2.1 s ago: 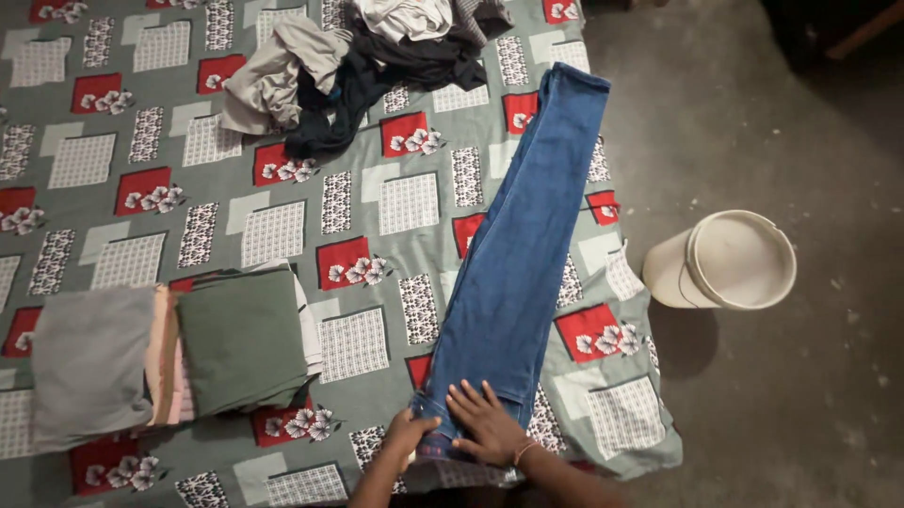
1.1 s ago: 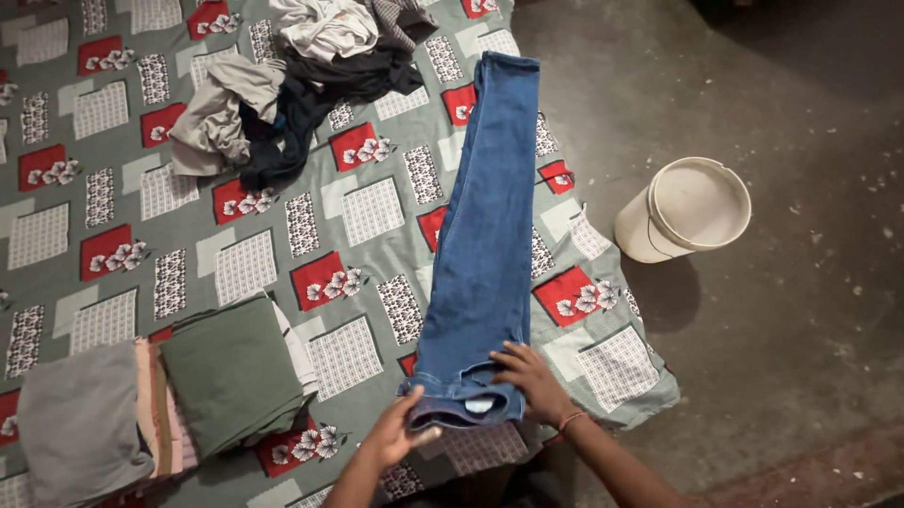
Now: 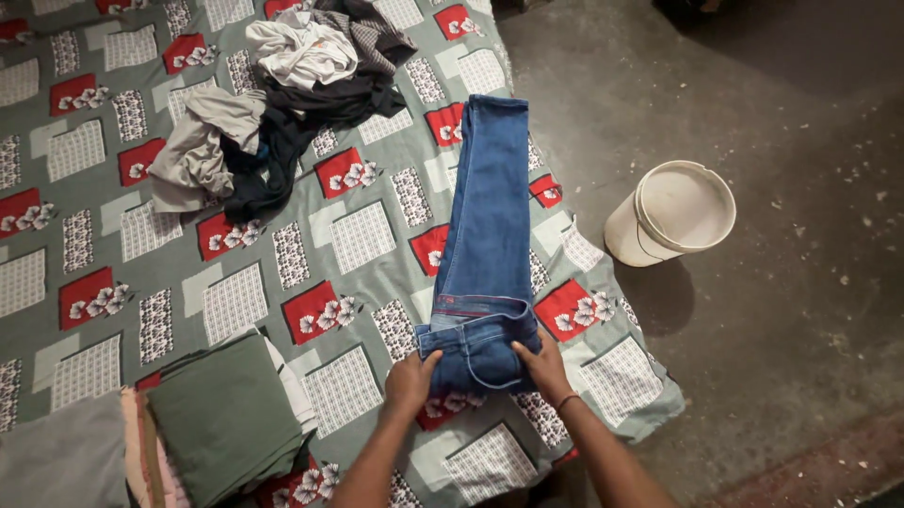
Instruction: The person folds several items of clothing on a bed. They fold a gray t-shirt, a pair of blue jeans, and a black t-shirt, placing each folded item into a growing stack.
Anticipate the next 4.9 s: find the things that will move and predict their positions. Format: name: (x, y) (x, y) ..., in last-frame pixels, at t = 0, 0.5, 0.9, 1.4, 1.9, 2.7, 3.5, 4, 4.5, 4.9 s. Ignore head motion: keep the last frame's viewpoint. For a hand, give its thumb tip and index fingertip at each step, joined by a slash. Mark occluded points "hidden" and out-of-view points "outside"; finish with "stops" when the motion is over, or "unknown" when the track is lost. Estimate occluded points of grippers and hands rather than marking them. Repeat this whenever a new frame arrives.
blue jeans: (486, 261) (484, 255) (485, 254) (487, 254) (484, 254) (483, 260) (490, 227) (491, 223) stops
left hand: (439, 353)/(419, 362) (444, 340)/(423, 325) (471, 397)/(457, 315) (452, 406)/(458, 318) (448, 405)/(458, 317) (442, 385)/(454, 356) (460, 256)/(432, 235) (465, 279)/(447, 251) (462, 249)/(445, 210) (489, 256)/(485, 221)
right hand: (513, 345)/(515, 333) (496, 335)/(510, 301) (477, 337)/(479, 303) (471, 337)/(477, 297) (471, 335)/(475, 297) (501, 342)/(488, 309) (545, 280)/(528, 276) (529, 257)/(536, 257) (529, 241)/(542, 230) (501, 239)/(509, 205)

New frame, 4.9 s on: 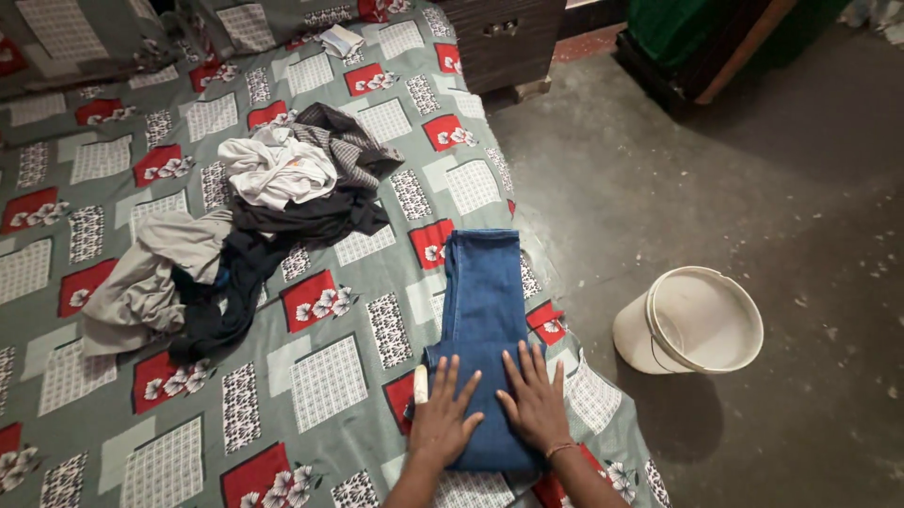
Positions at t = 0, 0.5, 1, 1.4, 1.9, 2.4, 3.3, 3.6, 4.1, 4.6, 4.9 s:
blue jeans: (484, 364) (487, 359) (492, 365) (491, 415) (481, 389) (485, 390) (484, 384) (486, 386) (489, 383) (501, 482) outside
left hand: (485, 415)/(479, 369) (492, 451)/(484, 383) (465, 448)/(472, 434) (463, 400)/(459, 378) (482, 427)/(460, 359) (465, 473)/(458, 362) (499, 428)/(463, 357) (495, 419)/(463, 356) (468, 403)/(437, 385) (466, 477)/(437, 455) outside
right hand: (499, 391)/(507, 350) (501, 386)/(509, 346) (516, 395)/(515, 365) (546, 453)/(544, 421) (506, 374)/(514, 335) (494, 377)/(503, 339) (500, 374)/(509, 336) (500, 372)/(507, 335) (517, 394)/(541, 386) (535, 487)/(530, 476) outside

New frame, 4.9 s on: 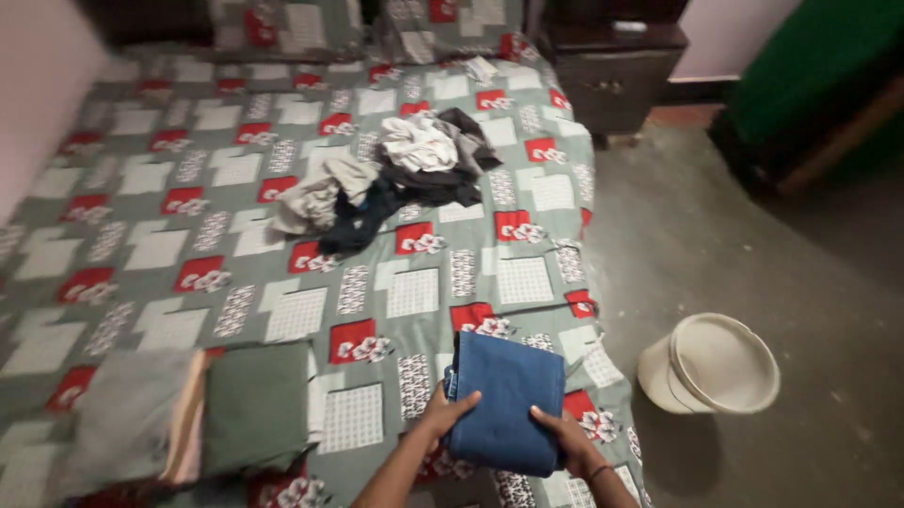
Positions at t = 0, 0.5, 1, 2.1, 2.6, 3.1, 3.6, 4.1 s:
blue jeans: (506, 402) (460, 419) (364, 443) (239, 374) (225, 385) (232, 393) (242, 391) (242, 382)
left hand: (479, 396)/(465, 380) (423, 430)/(408, 418) (298, 472)/(313, 460) (252, 422)/(245, 429) (232, 413)/(163, 433) (270, 424)/(202, 415) (283, 420)/(209, 411) (276, 424)/(207, 416)
right hand: (533, 410)/(527, 409) (503, 392)/(489, 404) (390, 393)/(388, 411) (218, 319)/(232, 325) (232, 341)/(234, 319) (249, 389)/(224, 351) (259, 383)/(237, 348) (294, 380)/(278, 346)

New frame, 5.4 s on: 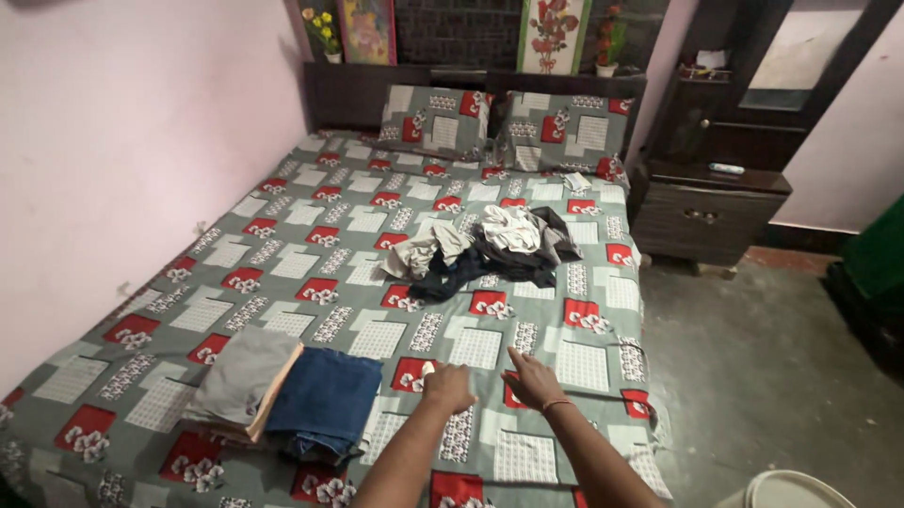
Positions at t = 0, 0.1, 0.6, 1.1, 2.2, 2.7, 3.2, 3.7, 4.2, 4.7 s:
black sleeveless top: (445, 279) (445, 279) (445, 279) (445, 279) (472, 317) (493, 382) (494, 364) (440, 339) (443, 398) (503, 438)
left hand: (474, 401)/(461, 377) (470, 388)/(455, 363) (456, 325)/(447, 292) (448, 307)/(444, 290) (474, 378)/(470, 356) (491, 412)/(495, 416) (496, 314)/(510, 317) (357, 263)/(369, 254) (345, 341)/(346, 351) (405, 391)/(406, 389)
right hand: (505, 376)/(511, 348) (498, 364)/(505, 334) (467, 315)/(475, 282) (458, 307)/(467, 279) (480, 345)/(488, 330) (512, 376)/(502, 361) (501, 377)/(510, 366) (532, 416)/(529, 409) (573, 426)/(576, 423) (595, 469)/(608, 442)

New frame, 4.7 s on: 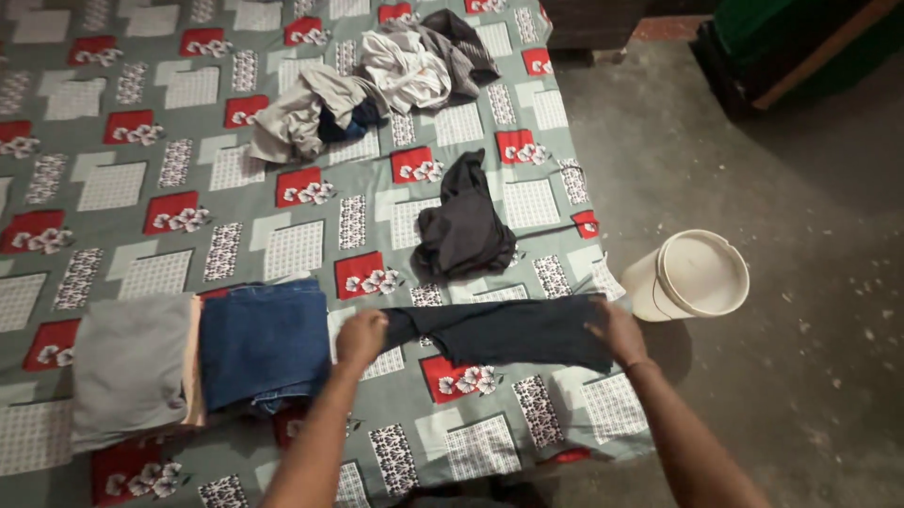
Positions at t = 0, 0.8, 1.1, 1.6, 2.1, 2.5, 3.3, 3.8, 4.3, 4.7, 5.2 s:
black sleeveless top: (501, 332) (502, 326) (485, 323) (480, 275) (500, 247) (501, 308) (504, 312) (491, 300) stops
charcoal garment with white stripe: (463, 226) (463, 226) (467, 212) (441, 175) (441, 175) (441, 175) (441, 175) (441, 175) (433, 164) (424, 121) (427, 127)
left hand: (383, 322)/(382, 319) (460, 326)/(456, 325) (473, 262)/(467, 237) (456, 304)/(433, 266) (385, 292)/(391, 268) (390, 304)/(393, 290) (461, 307)/(455, 302) (452, 237)/(451, 201) (455, 202)/(456, 193) (475, 140)/(472, 119) (457, 261)/(455, 252)
right hand: (587, 327)/(592, 300) (609, 346)/(605, 339) (593, 296)/(588, 294) (571, 247)/(574, 245) (619, 260)/(616, 252) (588, 323)/(585, 313) (572, 337)/(576, 319) (535, 249)/(536, 217) (505, 233)/(521, 206) stops

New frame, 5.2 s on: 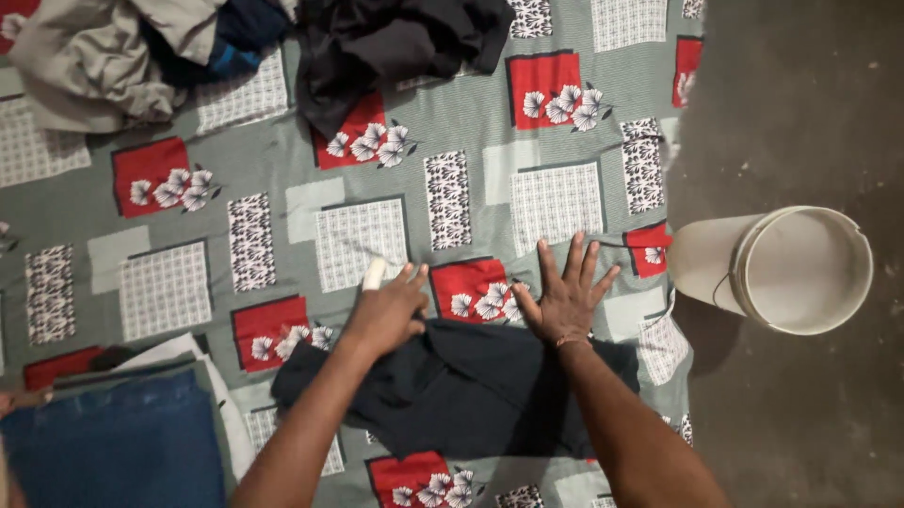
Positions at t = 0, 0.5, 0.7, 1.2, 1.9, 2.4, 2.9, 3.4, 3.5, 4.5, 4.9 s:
black sleeveless top: (466, 391) (460, 375) (470, 387) (495, 366) (492, 352) (481, 372) (473, 374) (473, 383) (468, 390) (486, 381) (485, 386)
left hand: (421, 333)/(420, 316) (424, 303)/(423, 289) (422, 312)/(416, 303) (412, 286)/(402, 279) (388, 461)/(393, 450) (313, 426)/(293, 396) (224, 370)/(234, 350) (274, 379)/(269, 359) (269, 398)/(276, 380) (252, 448)/(249, 439) (333, 444)/(324, 431)
right hand: (515, 285)/(543, 243) (534, 402)/(551, 367) (551, 448)/(565, 425) (637, 307)/(640, 298) (603, 470)/(602, 451) (505, 456)/(504, 434) (339, 438)/(334, 402) (274, 469)/(282, 412) (258, 478)/(267, 418) (252, 372)/(235, 362) (332, 356)/(315, 362)

